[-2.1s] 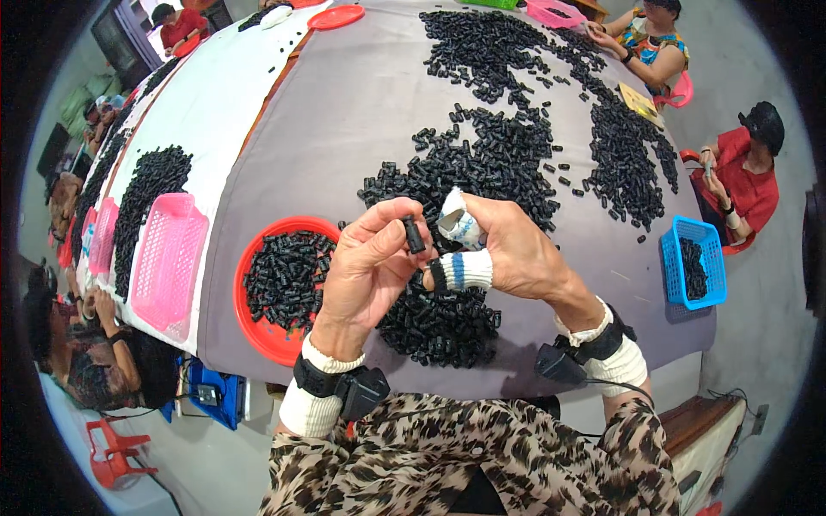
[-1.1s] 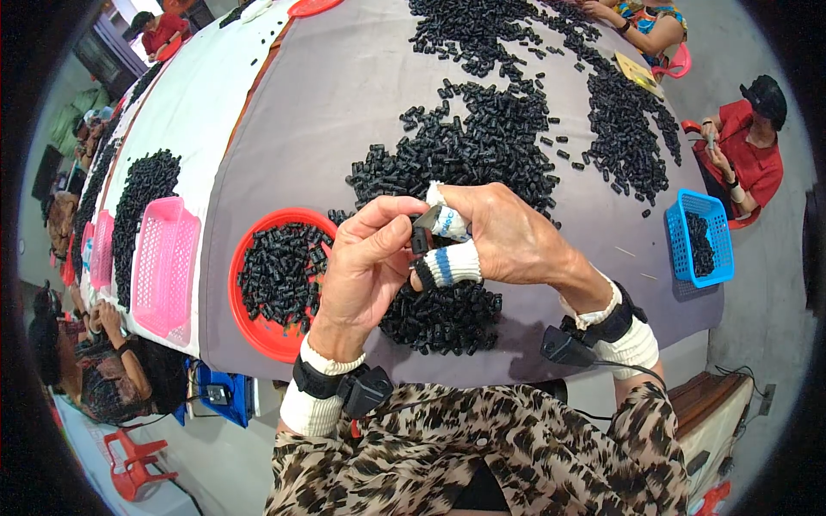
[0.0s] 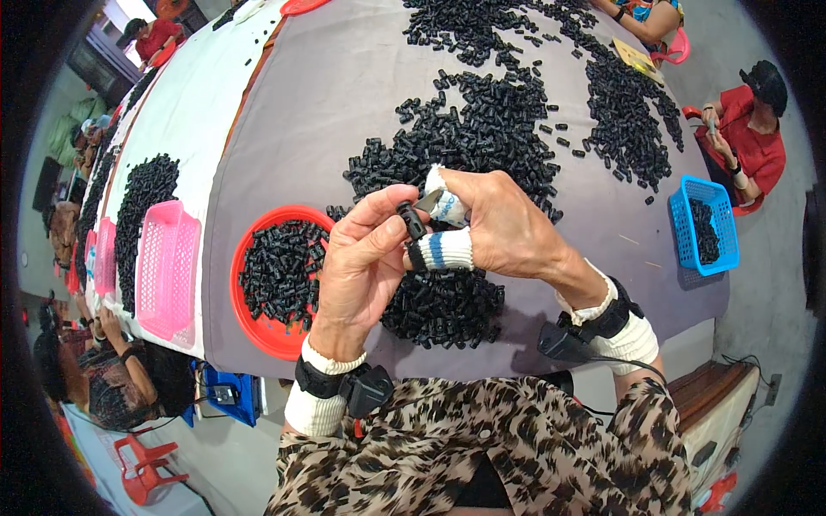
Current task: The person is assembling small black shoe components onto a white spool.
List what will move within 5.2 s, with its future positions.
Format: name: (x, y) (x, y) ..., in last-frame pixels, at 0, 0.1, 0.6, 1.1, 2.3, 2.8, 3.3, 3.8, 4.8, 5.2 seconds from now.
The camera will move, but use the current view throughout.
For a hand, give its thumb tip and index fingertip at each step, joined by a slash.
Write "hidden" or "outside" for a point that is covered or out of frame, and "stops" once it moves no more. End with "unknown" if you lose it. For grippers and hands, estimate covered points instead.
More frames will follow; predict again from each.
small trimming knife with wrapped handle: (436, 201) (436, 201) (431, 205) (430, 213) (436, 214) (437, 216) (432, 222) (433, 213) stops
small black plastic cylinder: (412, 221) (412, 220) (414, 226) (418, 233) (422, 237) (425, 236) (417, 228) (417, 229) (424, 230) (427, 230)
left hand: (393, 218)/(407, 186) (391, 217)/(405, 185) (393, 221)/(407, 187) (399, 225)/(409, 194) (404, 222)/(422, 199) (406, 221)/(424, 198) (400, 214)/(417, 196) (393, 218)/(414, 196) unknown
right hand: (415, 253)/(435, 215) (415, 253)/(435, 216) (420, 252)/(442, 219) (419, 263)/(432, 220) (424, 273)/(432, 229) (423, 266)/(450, 234) (424, 262)/(430, 230) (423, 268)/(443, 230) (430, 259)/(454, 230) (431, 259)/(445, 226)

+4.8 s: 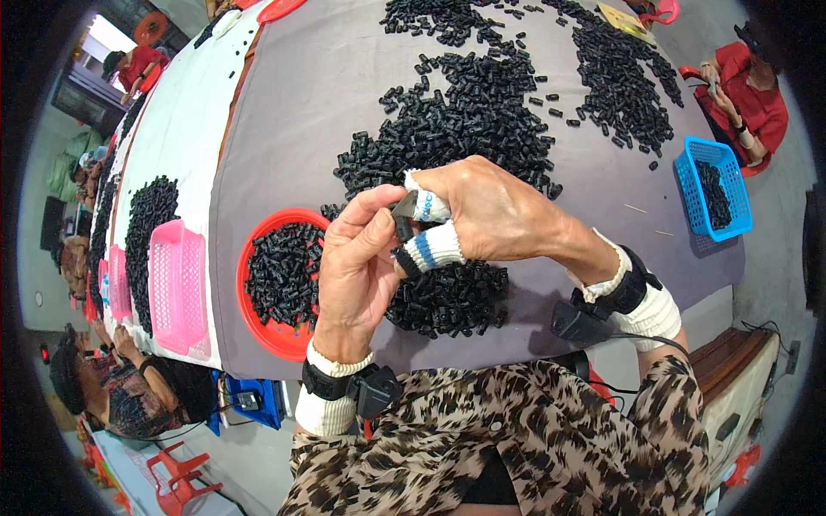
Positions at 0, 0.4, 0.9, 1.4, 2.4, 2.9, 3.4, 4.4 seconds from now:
small trimming knife with wrapped handle: (412, 205) (419, 203) (419, 191) (410, 204) (410, 205) (470, 162) (472, 183) (397, 173)
small black plastic cylinder: (402, 222) (406, 222) (404, 216) (400, 227) (385, 231) hidden hidden hidden
small black plastic cylinder: hidden hidden hidden hidden hidden hidden (418, 233) (361, 207)
right hand: (411, 251)/(437, 218) (415, 251)/(428, 214) (403, 248)/(427, 210) (402, 254)/(419, 213) (407, 255)/(423, 223) (454, 188)/(477, 192) (454, 216)/(466, 209) (374, 218)/(396, 197)

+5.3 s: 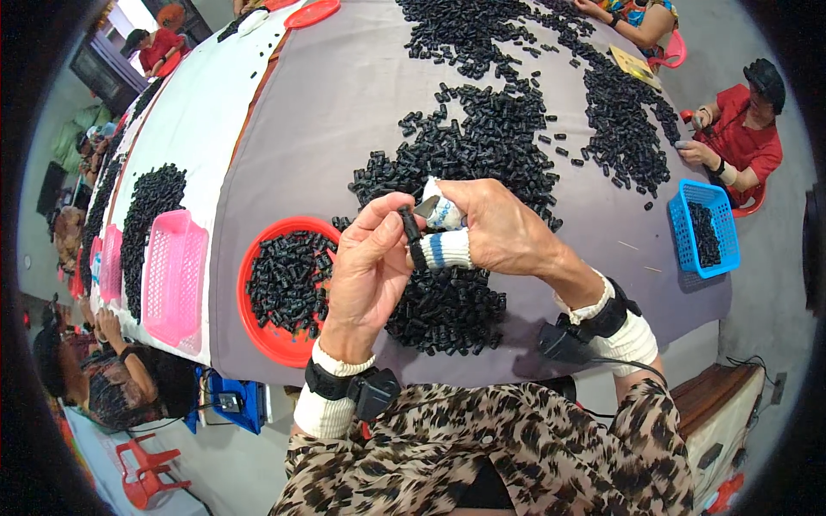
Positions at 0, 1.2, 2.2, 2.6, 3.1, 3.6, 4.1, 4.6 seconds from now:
small trimming knife with wrapped handle: (434, 208) (433, 223) (439, 229) (446, 227) (441, 230) (445, 227) stops
small black plastic cylinder: (410, 224) (421, 239) (432, 245) (434, 245) (434, 247) (430, 242) (435, 233) (432, 242)
left hand: (389, 217)/(402, 194) (403, 222)/(417, 204) (417, 226)/(426, 208) (414, 230)/(427, 211) (415, 231)/(424, 215) (412, 231)/(424, 213) (424, 234)/(425, 209) (411, 226)/(427, 207)
right hand: (417, 253)/(431, 224) (421, 265)/(437, 240) (433, 266)/(447, 244) (435, 273)/(455, 246) (433, 276)/(447, 249) (436, 272)/(450, 249) (435, 265)/(449, 239) (436, 265)/(453, 239)

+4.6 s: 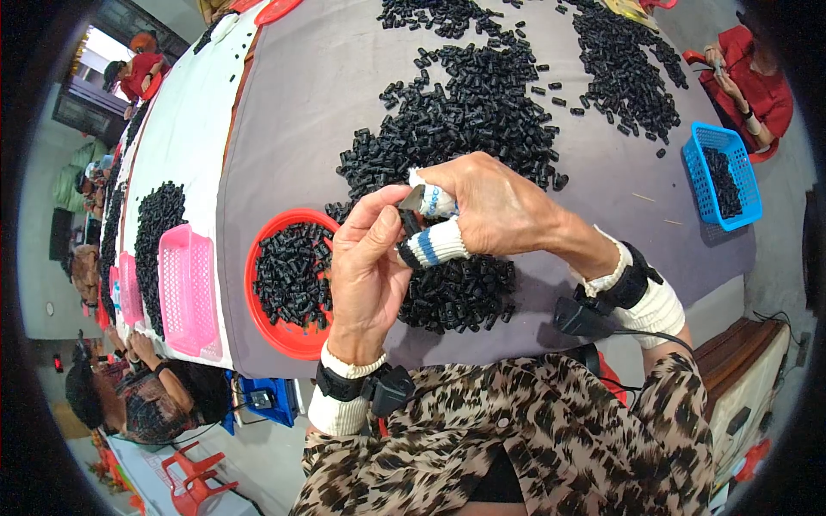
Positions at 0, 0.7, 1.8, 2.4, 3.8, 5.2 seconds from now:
small trimming knife with wrapped handle: (419, 199) (414, 215) (396, 196) (370, 207) (460, 155) (363, 176)
small black plastic cylinder: (409, 223) (405, 228) (376, 221) (351, 230) hidden hidden
left hand: (382, 210)/(399, 186) (383, 212)/(397, 190) (348, 224)/(360, 189) (332, 236)/(335, 199) (341, 248)/(337, 236) (298, 206)/(316, 170)
right hand: (413, 250)/(434, 216) (407, 256)/(434, 227) (379, 250)/(406, 213) (363, 249)/(385, 215) (439, 188)/(463, 180) (349, 233)/(364, 200)

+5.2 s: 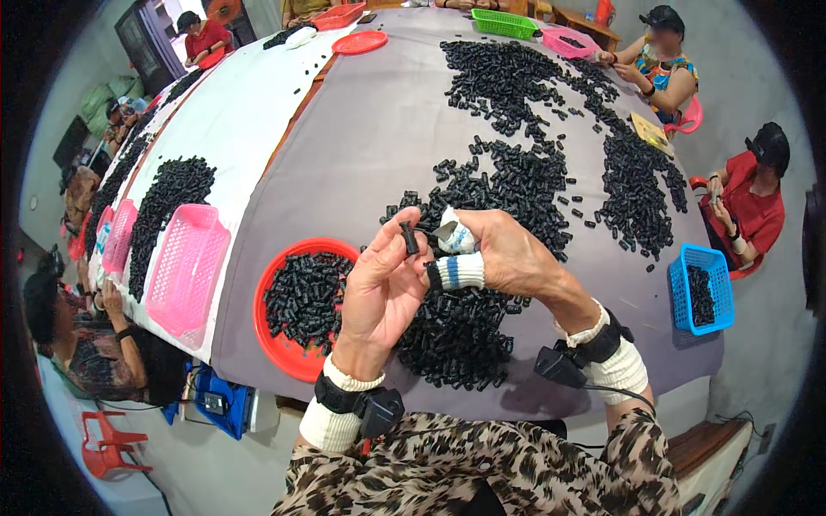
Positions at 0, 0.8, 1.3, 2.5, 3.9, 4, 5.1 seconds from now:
small trimming knife with wrapped handle: (450, 233) (472, 239) (493, 249) (483, 256) (477, 255) (478, 253) (482, 250)
small black plastic cylinder: (409, 239) (437, 247) (449, 253) (453, 262) stops
left hand: (392, 237)/(412, 215) (416, 242)/(428, 222) (426, 242)/(436, 224) (432, 248)/(450, 230) (436, 248)/(453, 237) (434, 249)/(452, 237) (445, 257)/(460, 235)
right hand: (430, 273)/(439, 252) (446, 272)/(462, 257) (459, 269)/(472, 250) (460, 285)/(469, 264) (455, 297)/(470, 270) (454, 296)/(470, 270) (458, 288)/(478, 264)

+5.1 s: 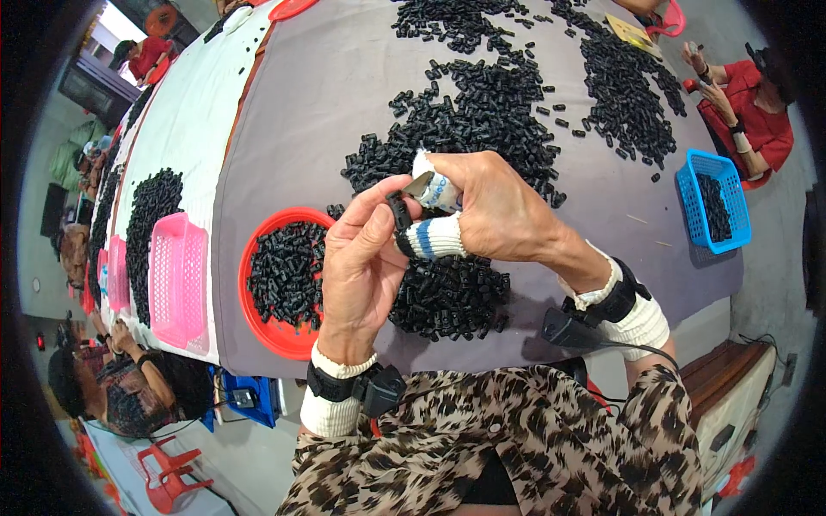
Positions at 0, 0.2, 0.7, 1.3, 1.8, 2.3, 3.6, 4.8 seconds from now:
small trimming knife with wrapped handle: (427, 187) (427, 186) (426, 189) (414, 201) (414, 209) (413, 205) (415, 213) (420, 200)
small black plastic cylinder: (400, 210) (400, 211) (395, 210) (402, 223) (407, 229) (399, 227) (408, 232) (401, 222)
left hand: (378, 208)/(398, 175) (387, 215)/(398, 177) (374, 211)/(392, 176) (379, 216)/(395, 183) stops
right hand: (404, 240)/(427, 206) (405, 242)/(426, 208) (404, 240)/(430, 207) (407, 253)/(426, 220) (410, 260)/(418, 223) (409, 263)/(419, 220) (412, 256)/(433, 224) (405, 253)/(419, 215)

